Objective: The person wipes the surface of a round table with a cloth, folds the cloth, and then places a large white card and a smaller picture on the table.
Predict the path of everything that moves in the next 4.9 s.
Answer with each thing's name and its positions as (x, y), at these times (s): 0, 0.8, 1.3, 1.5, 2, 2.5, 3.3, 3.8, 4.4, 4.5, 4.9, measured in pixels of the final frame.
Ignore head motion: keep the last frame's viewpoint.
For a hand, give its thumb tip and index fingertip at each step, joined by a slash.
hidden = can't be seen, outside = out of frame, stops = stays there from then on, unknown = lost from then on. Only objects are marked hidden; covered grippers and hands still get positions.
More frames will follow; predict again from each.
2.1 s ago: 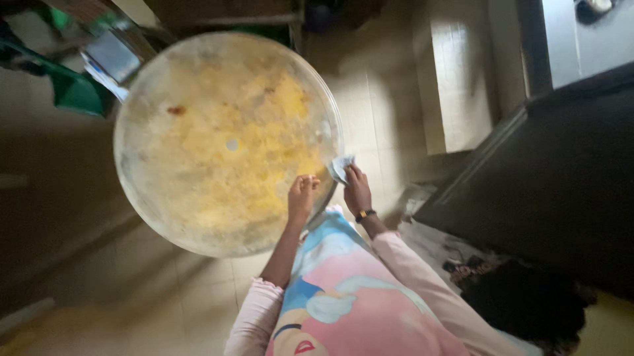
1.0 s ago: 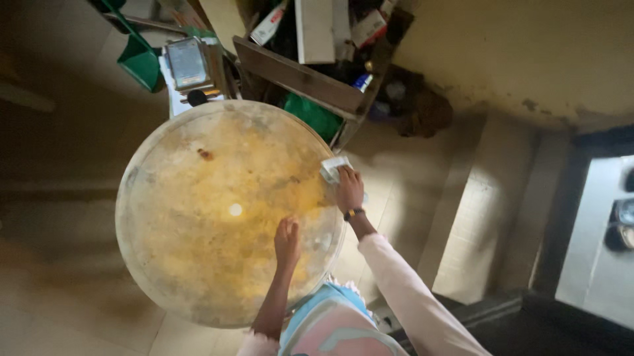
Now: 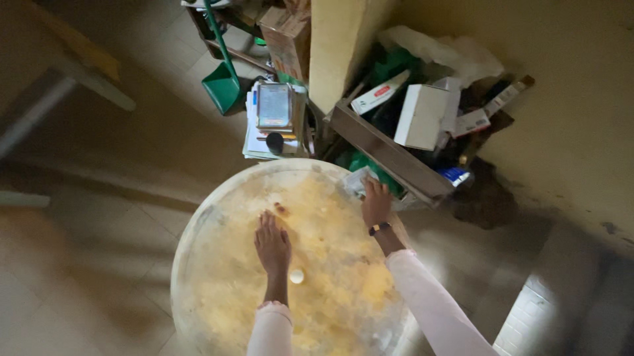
grey cloth: (359, 181) (251, 165) (220, 186) (226, 179) (164, 264) (114, 309) outside outside outside outside outside
left hand: (283, 229)/(270, 214) (283, 227)/(270, 213) (286, 229)/(272, 216) (257, 245)/(242, 229) (112, 324)/(113, 316) (46, 355)/(60, 342) outside outside outside outside outside
right hand: (365, 195)/(362, 180) (257, 173)/(249, 166) (238, 194)/(223, 182) (247, 196)/(230, 181) (165, 276)/(154, 275) (126, 309)/(123, 294) outside outside outside outside outside

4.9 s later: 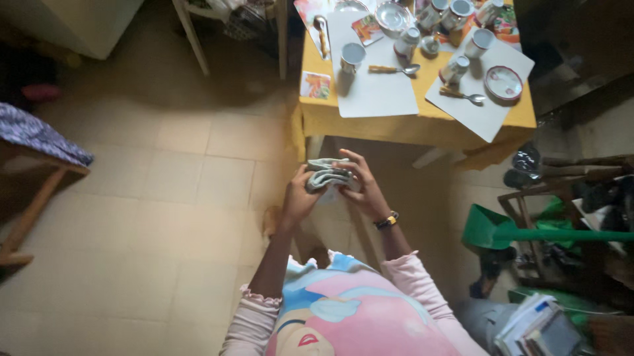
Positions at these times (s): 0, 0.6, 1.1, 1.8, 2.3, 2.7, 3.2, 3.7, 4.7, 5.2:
grey cloth: (328, 176) (278, 109) (264, 75) (269, 15) (269, 10) outside (295, 0) outside outside outside
left hand: (327, 185)/(324, 173) (277, 119)/(273, 108) (260, 84)/(264, 71) (251, 29)/(246, 21) (254, 5)/(263, 13) outside outside outside outside outside
right hand: (336, 186)/(337, 166) (284, 123)/(290, 108) (268, 83)/(268, 54) (294, 11)/(289, 0) outside outside outside outside outside outside

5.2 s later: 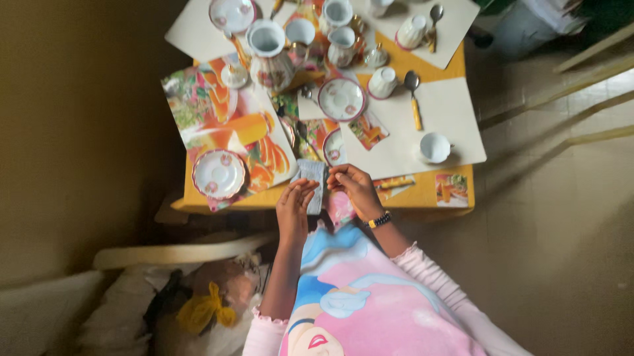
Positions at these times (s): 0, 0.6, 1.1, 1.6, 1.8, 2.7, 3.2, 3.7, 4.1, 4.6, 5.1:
left hand: (297, 187)/(303, 181) (257, 125)/(271, 112) (365, 49)/(389, 44) (442, 114)/(451, 119) (434, 132)/(436, 141) (418, 158)/(403, 157) (413, 160)/(408, 163) (410, 156)/(404, 157) (406, 146)/(390, 144) (379, 134)/(410, 153) (363, 100)/(388, 102)
right hand: (338, 176)/(331, 174) (345, 88)/(325, 68) (492, 57)/(473, 31) (526, 144)/(512, 140) (516, 161)/(501, 169) (451, 143)/(452, 140) (468, 140)/(476, 132) (447, 140)/(460, 121) (433, 137)/(438, 121) (458, 118)/(434, 117) (450, 89)/(430, 86)

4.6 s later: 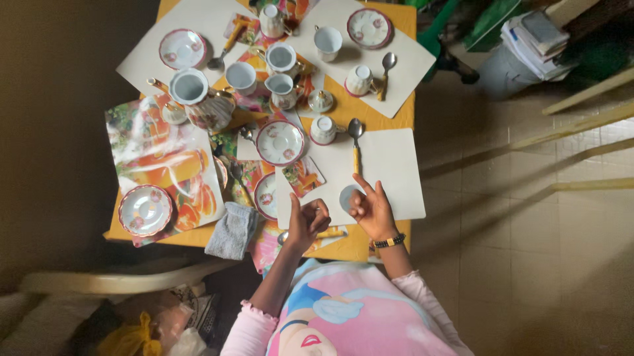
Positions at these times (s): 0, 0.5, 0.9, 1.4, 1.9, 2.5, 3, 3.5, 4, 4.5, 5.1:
white teacup: (350, 199) (350, 199) (350, 199) (350, 199) (350, 199) (350, 199) (350, 199) (350, 199) (361, 201) (352, 204) (279, 184)
left hand: (294, 192)/(323, 215) (262, 164)/(293, 167) (209, 174)/(244, 166) (159, 207)/(192, 194) (141, 188)/(173, 178) (250, 146)/(279, 150) (293, 181)/(306, 189) (330, 218)/(330, 219) (363, 225)/(364, 185) (352, 221)/(352, 180) (295, 194)/(259, 167)
right hand: (376, 183)/(355, 179) (358, 158)/(343, 151) (313, 138)/(303, 127) (230, 167)/(218, 159) (223, 154)/(214, 147) (337, 150)/(329, 140) (394, 192)/(389, 185) (393, 201)/(395, 198) (381, 212)/(386, 207) (365, 202)/(368, 197) (323, 195)/(324, 185)

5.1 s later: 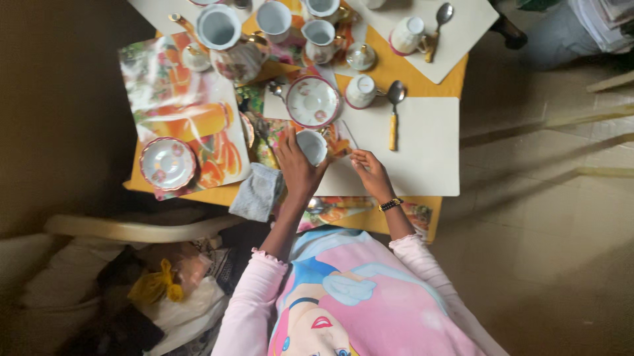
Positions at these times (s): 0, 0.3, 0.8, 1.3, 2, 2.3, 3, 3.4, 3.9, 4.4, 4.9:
white teacup: (310, 147) (284, 134) (280, 122) (281, 124) (278, 124) (278, 124) (278, 124) hidden hidden hidden hidden
small juice picture coaster: (340, 140) (340, 140) (340, 140) (340, 140) (331, 138) (333, 137) (319, 144) (286, 121) stops
left hand: (327, 160)/(293, 128) (300, 143)/(261, 112) (295, 131)/(256, 100) (296, 138)/(256, 111) (318, 174)/(316, 169) (323, 175)/(321, 173) (311, 172)/(311, 172) (300, 174)/(302, 172) (312, 170)/(315, 169) (351, 160)/(353, 160) (358, 163)/(360, 164)
right hand: (354, 162)/(355, 151) (331, 156)/(330, 147) (325, 156)/(325, 149) (324, 155)/(323, 149) (324, 159)/(346, 131) (329, 159)/(349, 131) (337, 152)/(333, 149) (299, 135)/(302, 124) (335, 160)/(341, 150) (397, 137)/(399, 132) (384, 132)/(397, 125)

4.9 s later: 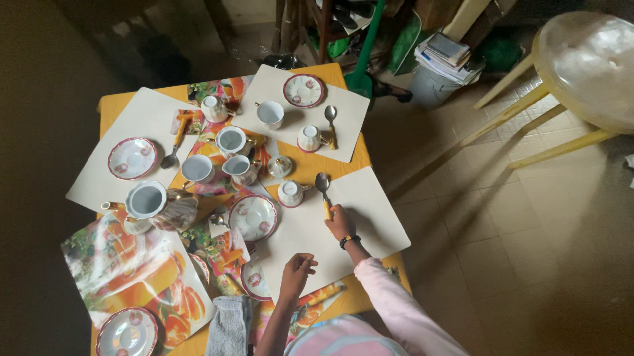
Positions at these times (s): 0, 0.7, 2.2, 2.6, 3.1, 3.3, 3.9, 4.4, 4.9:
yellow-handled spoon: (325, 196) (294, 246) (211, 267) (217, 264) (222, 275) stops
left hand: (310, 258)/(313, 258) (298, 270)/(298, 268) (226, 280)/(224, 288) (231, 279)/(226, 284) (243, 292)/(236, 299) (270, 290)/(262, 290) (277, 285)/(273, 284) (281, 283)/(280, 281) (283, 282)/(284, 282)
right hand: (323, 219)/(332, 208) (305, 274)/(303, 267) (255, 296)/(249, 292) (253, 294)/(247, 290) (265, 287)/(259, 283) (281, 280)/(275, 277) (336, 273)/(333, 268) (351, 269)/(356, 267) (338, 261)/(338, 267)

